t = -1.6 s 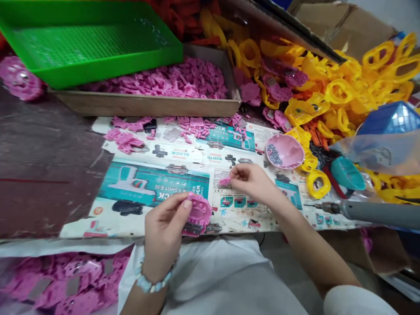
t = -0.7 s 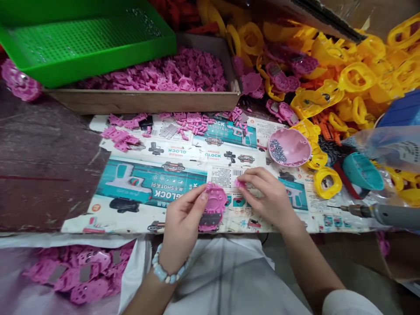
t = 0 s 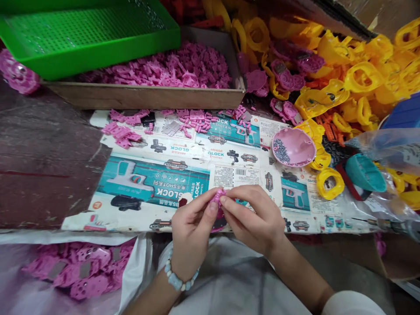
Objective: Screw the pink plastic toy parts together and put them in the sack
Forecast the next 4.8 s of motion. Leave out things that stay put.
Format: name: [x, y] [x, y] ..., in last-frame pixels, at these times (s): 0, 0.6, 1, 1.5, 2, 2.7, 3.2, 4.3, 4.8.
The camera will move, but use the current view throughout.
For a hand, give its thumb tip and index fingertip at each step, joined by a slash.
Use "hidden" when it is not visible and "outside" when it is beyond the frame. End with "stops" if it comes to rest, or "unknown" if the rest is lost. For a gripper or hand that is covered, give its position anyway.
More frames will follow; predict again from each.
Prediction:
pink plastic toy shell: [219, 215] [224, 215] [225, 222] [226, 228] [236, 227] [237, 219] [248, 204] stops
small pink plastic cover piece: [220, 195] [226, 212] [225, 224] [225, 230] [233, 232] [234, 217] [253, 194] stops
gray electric screwdriver: [404, 227] [404, 227] [404, 227] [404, 227] [404, 227] [404, 227] [404, 227] [361, 255] [374, 235]
left hand: [216, 203]/[220, 191] [219, 217]/[227, 206] [220, 228]/[229, 215] [230, 238]/[238, 224] [244, 229]/[249, 227] [242, 228]/[252, 210] [287, 150]/[283, 155] [256, 224]/[258, 230] [234, 220]/[236, 216]
right hand: [225, 204]/[220, 204] [229, 217]/[227, 209] [228, 227]/[229, 223] [235, 235]/[239, 233] [253, 236]/[248, 230] [254, 216]/[253, 218] outside unknown

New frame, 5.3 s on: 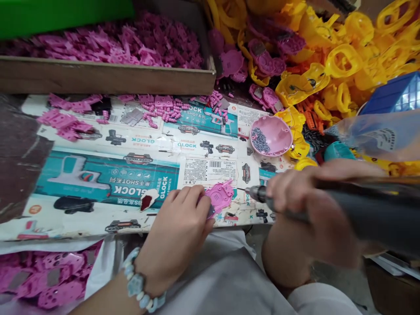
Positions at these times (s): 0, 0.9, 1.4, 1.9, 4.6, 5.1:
pink plastic toy shell: [217, 199] [226, 199] [226, 199] [226, 199] hidden hidden
gray electric screwdriver: [341, 208] [376, 219] [380, 226] hidden outside outside
left hand: [208, 212]/[208, 209] [218, 146]/[217, 151] [229, 163]/[221, 170] [238, 217]/[237, 219] unknown
right hand: [316, 183]/[321, 176] [348, 199]/[371, 190] [355, 204]/[375, 197] unknown

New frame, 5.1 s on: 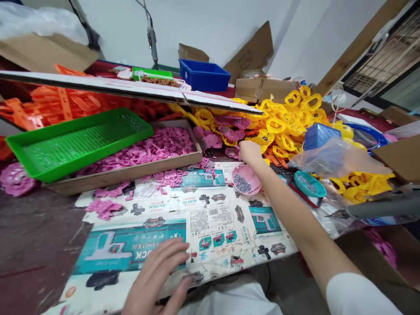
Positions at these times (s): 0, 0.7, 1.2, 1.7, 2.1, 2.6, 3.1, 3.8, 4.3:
pink plastic toy shell: hidden [182, 239] [198, 234] [200, 243] [196, 247] [178, 261] [169, 267] [188, 259] [198, 260]
small pink plastic hinge piece: hidden hidden [196, 209] [186, 236] [186, 241] [174, 257] [156, 257] [171, 231] hidden
small pink plastic cover piece: hidden hidden hidden hidden hidden hidden hidden [214, 221] [192, 235]
left hand: [187, 275]/[192, 257] [168, 225]/[168, 220] [189, 240]/[179, 232] [183, 240]/[189, 232] [187, 247]/[189, 242] [161, 261]/[164, 259] [142, 265]/[145, 264] [172, 236]/[174, 235] [176, 243]/[181, 230]
right hand: [235, 146]/[239, 145] [212, 171]/[206, 169] [199, 204]/[197, 202] [192, 234]/[187, 236] [191, 240]/[189, 244] [151, 200]/[146, 203] [112, 203]/[107, 207] [217, 219]/[206, 221] [190, 242]/[181, 242]

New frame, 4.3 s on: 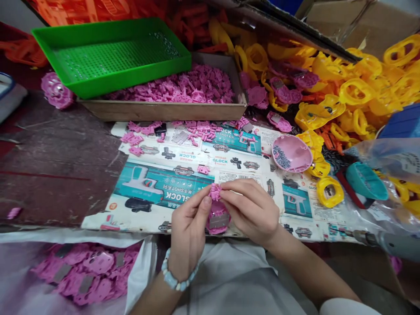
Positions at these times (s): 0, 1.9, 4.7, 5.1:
gray electric screwdriver: [397, 244] outside hidden outside
pink plastic toy shell: [217, 214] [233, 208] [248, 205] [264, 212]
small pink plastic cover piece: [215, 192] [239, 190] [243, 189] [252, 193]
left hand: [209, 196]/[212, 185] [284, 156]/[281, 158] [251, 230]/[250, 228] [288, 154]/[283, 159]
right hand: [225, 201]/[219, 198] outside unknown

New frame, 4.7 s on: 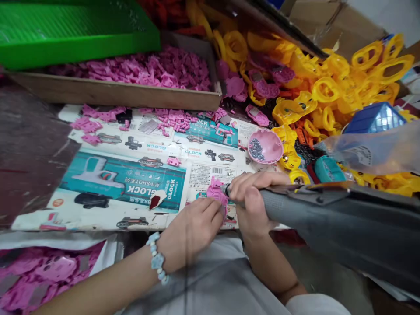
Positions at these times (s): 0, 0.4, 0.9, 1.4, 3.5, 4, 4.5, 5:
gray electric screwdriver: hidden [361, 214] [351, 216] [333, 271] hidden [343, 207] stops
pink plastic toy shell: [217, 198] [230, 204] [230, 204] [230, 204] hidden hidden hidden hidden
small pink plastic cover piece: [217, 183] [224, 186] [224, 186] [224, 186] hidden hidden hidden hidden
pink plastic toy shell: hidden hidden hidden hidden hidden hidden [234, 84] [104, 199]
left hand: [221, 223]/[221, 221] [261, 148]/[258, 153] [266, 149]/[261, 154] [231, 222]/[237, 224] outside unknown

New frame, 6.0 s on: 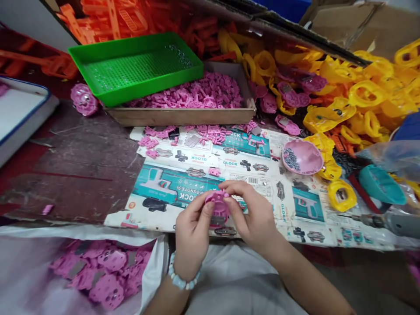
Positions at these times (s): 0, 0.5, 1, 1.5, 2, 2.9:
pink plastic toy shell: [218, 210] [220, 211] [221, 213] [210, 214] [216, 213] [217, 226]
small pink plastic hinge piece: [222, 192] [227, 207] [224, 209] [207, 194] hidden hidden
small pink plastic cover piece: [215, 171] [215, 171] [215, 171] [218, 175] [217, 204] [219, 232]
left hand: [213, 201]/[219, 195] [217, 213]/[223, 204] [211, 220]/[219, 210] [205, 207]/[209, 203] [216, 214]/[219, 201] [212, 233]/[222, 229]
right hand: [229, 197]/[225, 194] [236, 206]/[231, 210] [228, 209]/[230, 212] [216, 179]/[215, 179] [226, 212]/[220, 211] [227, 233]/[222, 231]

